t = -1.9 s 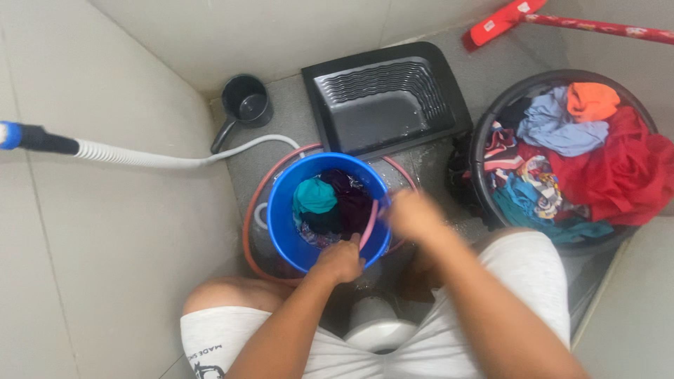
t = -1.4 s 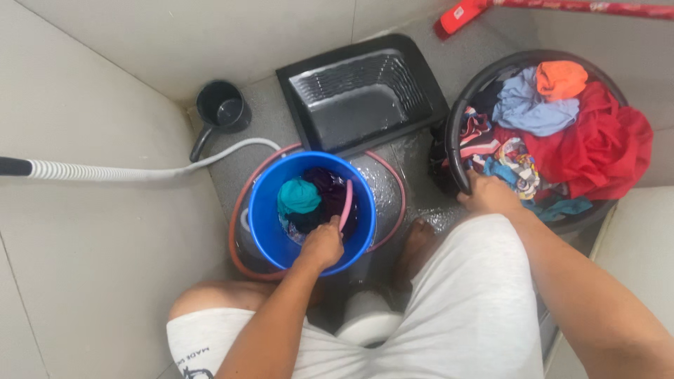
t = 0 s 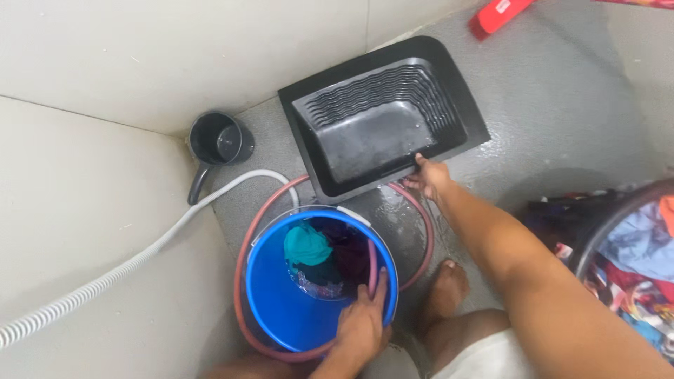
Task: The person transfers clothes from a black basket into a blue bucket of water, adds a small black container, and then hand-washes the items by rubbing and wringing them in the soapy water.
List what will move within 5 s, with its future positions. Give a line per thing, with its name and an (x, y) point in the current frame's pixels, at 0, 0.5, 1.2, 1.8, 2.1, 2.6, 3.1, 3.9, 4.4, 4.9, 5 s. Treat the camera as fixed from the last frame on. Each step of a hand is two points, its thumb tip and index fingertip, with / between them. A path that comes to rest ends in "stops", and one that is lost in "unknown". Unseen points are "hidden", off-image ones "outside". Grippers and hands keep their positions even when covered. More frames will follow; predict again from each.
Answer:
blue plastic bucket: (321, 280) (325, 264) (341, 231) (342, 239) (349, 255) stops
round black laundry basket: (638, 263) (638, 263) (638, 263) outside (622, 227) (599, 227) (623, 249) stops
black ribbed washboard basin: (381, 120) (461, 117) (486, 137) stops
pink rubber hose: (373, 266) (380, 251) (396, 232) (393, 261) (395, 259) (403, 282) (407, 296) (403, 311) outside stops
small red garment: hidden hidden hidden hidden hidden hidden hidden hidden outside (428, 242) (437, 235)
bunch of pink and navy patterned clothes: (627, 295) (627, 295) (627, 295) (627, 295) (627, 295) (627, 295) (627, 295) (496, 202) outside (361, 252) (361, 252)
left hand: (385, 329)/(377, 267) (382, 312)/(385, 253) (398, 275)/(408, 219) (366, 275)/(370, 246) (367, 269)/(371, 253) (366, 287)/(366, 268) (363, 296)/(358, 259) (375, 301)/(367, 264) (383, 305)/(320, 222) (340, 271)/(324, 238) (342, 272)/(326, 236)
right hand: (414, 155)/(411, 163) (485, 168)/(476, 166) (463, 205)/(471, 181) (549, 213)/(581, 203) (501, 172)/(543, 160) (459, 187)/(526, 146) (467, 257)/(484, 229) (499, 219)/(492, 196) outside (414, 243)/(406, 187) (444, 243)/(450, 198)

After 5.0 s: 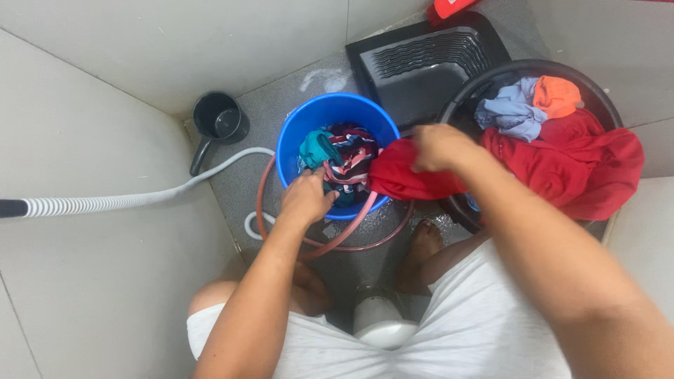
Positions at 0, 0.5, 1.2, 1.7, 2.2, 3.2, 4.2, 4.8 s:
pink rubber hose: (363, 212) (363, 212) (386, 206) (377, 181) (397, 167) (361, 134) (370, 114) (370, 118)
small red garment: (411, 172) (400, 136) (349, 157) stops
left hand: (336, 197)/(322, 171) (358, 169)/(346, 137) (376, 239)/(363, 199) (371, 210)/(365, 196) (314, 170)/(311, 150) (365, 206)/(370, 190) (442, 236)/(442, 230) (396, 211)/(383, 210)
right hand: (416, 173)/(419, 141) (422, 125)/(413, 111) (492, 219)/(493, 167) (388, 248)/(393, 222) (395, 204)/(392, 193) (388, 146)/(376, 130) (410, 136)/(383, 115) (426, 157)/(397, 126)

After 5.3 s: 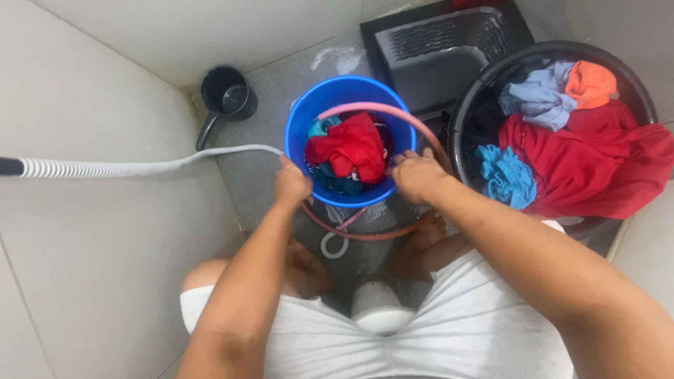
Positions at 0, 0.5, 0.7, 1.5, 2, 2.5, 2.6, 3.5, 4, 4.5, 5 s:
blue plastic bucket: (351, 142) (353, 157) (358, 159) (359, 180) stops
dark maroon garment: hidden hidden hidden hidden hidden (356, 163) (361, 167) (360, 225) (364, 192) (363, 170) (357, 187)
small red garment: (349, 146) (349, 146) (349, 146) (346, 164) (363, 186) (321, 186) stops
left hand: (304, 177)/(283, 159) (334, 211)/(324, 213) (317, 212)/(309, 206) (352, 202)/(345, 196) (350, 183)/(349, 179) (347, 178)/(333, 178) (353, 167)/(336, 165) (353, 208)/(353, 199) (358, 191)/(355, 181) (353, 176)/(352, 175) (354, 210)/(352, 206)
right hand: (405, 184)/(392, 174) (410, 177)/(409, 173) (404, 179)/(402, 171) (356, 204)/(358, 185) (367, 174)/(375, 160) (363, 187)/(367, 168) (360, 185)/(358, 159) (363, 209)/(367, 190) (361, 194)/(362, 186) (371, 189)/(384, 167) (365, 215)/(374, 206)

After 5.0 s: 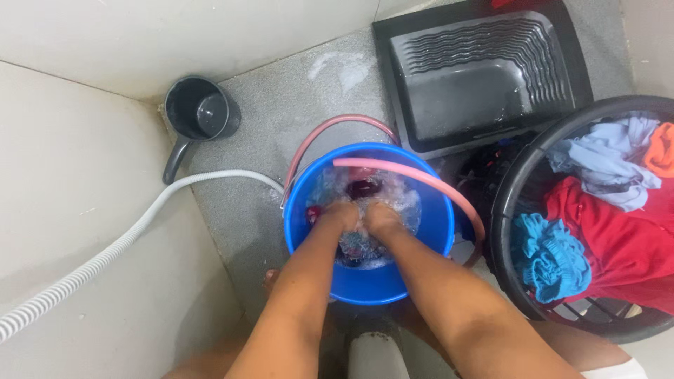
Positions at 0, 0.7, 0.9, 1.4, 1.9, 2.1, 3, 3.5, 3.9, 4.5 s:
dark maroon garment: (363, 192) (423, 261) (433, 355) (413, 328) (423, 308) (413, 330) (441, 280) (480, 122) (491, 146) (491, 146)
small red garment: (314, 215) (314, 215) (314, 215) (314, 215) (314, 215) (314, 215) (314, 215) (367, 201) (390, 209) (380, 204)
left hand: (357, 220)/(355, 213) (409, 248)/(414, 207) (400, 275)/(387, 207) (400, 238)/(395, 188) (361, 209)/(372, 187) (349, 205)/(346, 186) (427, 274)/(443, 262) (356, 219)/(362, 189) (407, 220)/(399, 218) (361, 217)/(366, 178)
right hand: (369, 222)/(379, 209) (393, 223)/(386, 199) (418, 275)/(403, 240) (387, 273)/(419, 193) (412, 218)/(426, 193) (388, 263)/(409, 219) (403, 165)/(403, 172) (466, 88)/(500, 48) (397, 231)/(380, 202) (404, 195)/(410, 163)

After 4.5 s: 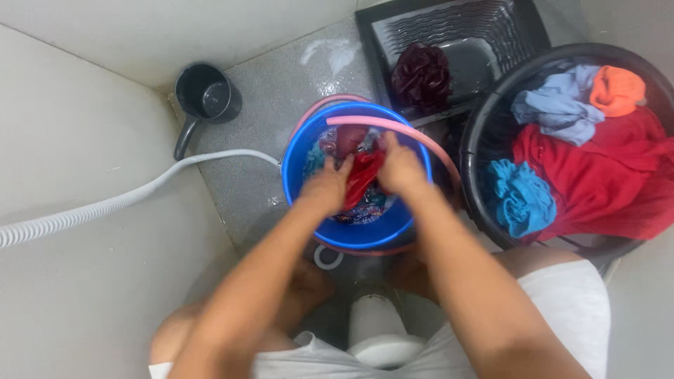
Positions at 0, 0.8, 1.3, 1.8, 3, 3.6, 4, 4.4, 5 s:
small red garment: (363, 176) (358, 187) (361, 167) (354, 175) (432, 63) stops
dark teal garment: hidden hidden hidden hidden (369, 198) (353, 190) (363, 160) (364, 174) (364, 179)
left hand: (348, 190)/(350, 156) (373, 204)/(358, 167) (381, 175)/(353, 147) (347, 151)/(358, 165) (367, 215)/(364, 208) (314, 187)/(273, 177) (330, 164)/(337, 146) (351, 191)/(362, 160) (353, 188)/(361, 152)
right hand: (384, 167)/(387, 139) (354, 168)/(359, 171) (382, 154)/(360, 156) (371, 164)/(355, 174) (385, 178)/(370, 173) (381, 237)/(399, 218) (390, 145)/(390, 126) (366, 189)/(367, 173) (364, 182)/(365, 178)

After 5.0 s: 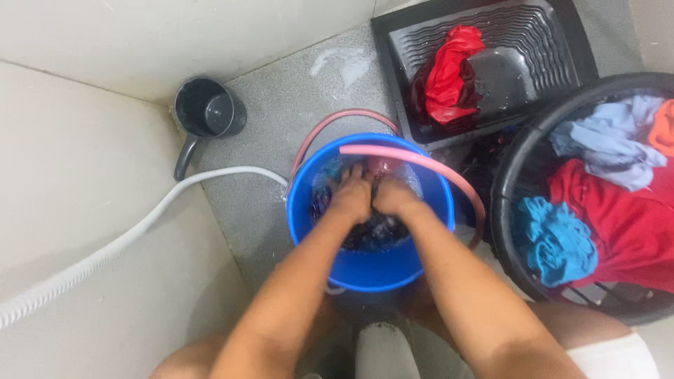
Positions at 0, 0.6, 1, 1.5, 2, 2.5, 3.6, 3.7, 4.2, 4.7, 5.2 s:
pink rubber hose: (413, 157) (413, 157) (413, 157) (413, 157) (413, 157) (413, 157) (413, 157) (413, 157) (413, 157) (420, 137) (391, 144)
dark teal garment: (374, 195) (428, 211) (367, 202) (370, 232) (366, 210) (365, 248) (380, 231) (381, 231) (453, 67) (416, 73) (416, 73)
left hand: (361, 204)/(370, 166) (372, 230)/(372, 190) (352, 220)/(360, 185) (357, 227)/(359, 222) (386, 234)/(378, 194) (384, 305)/(382, 245) (407, 243)/(394, 251) (407, 241)/(396, 246) (331, 209)/(306, 178) (295, 238)/(289, 225) (326, 254)/(321, 235)
right hand: (373, 197)/(375, 192) (468, 247)/(474, 218) (382, 208)/(385, 193) (378, 214)/(379, 212) (366, 216)/(369, 209) (424, 214)/(383, 213) (402, 211)/(377, 209) (400, 210)/(377, 206) (513, 24)/outside (452, 148)/(464, 145) (443, 158)/(423, 128)

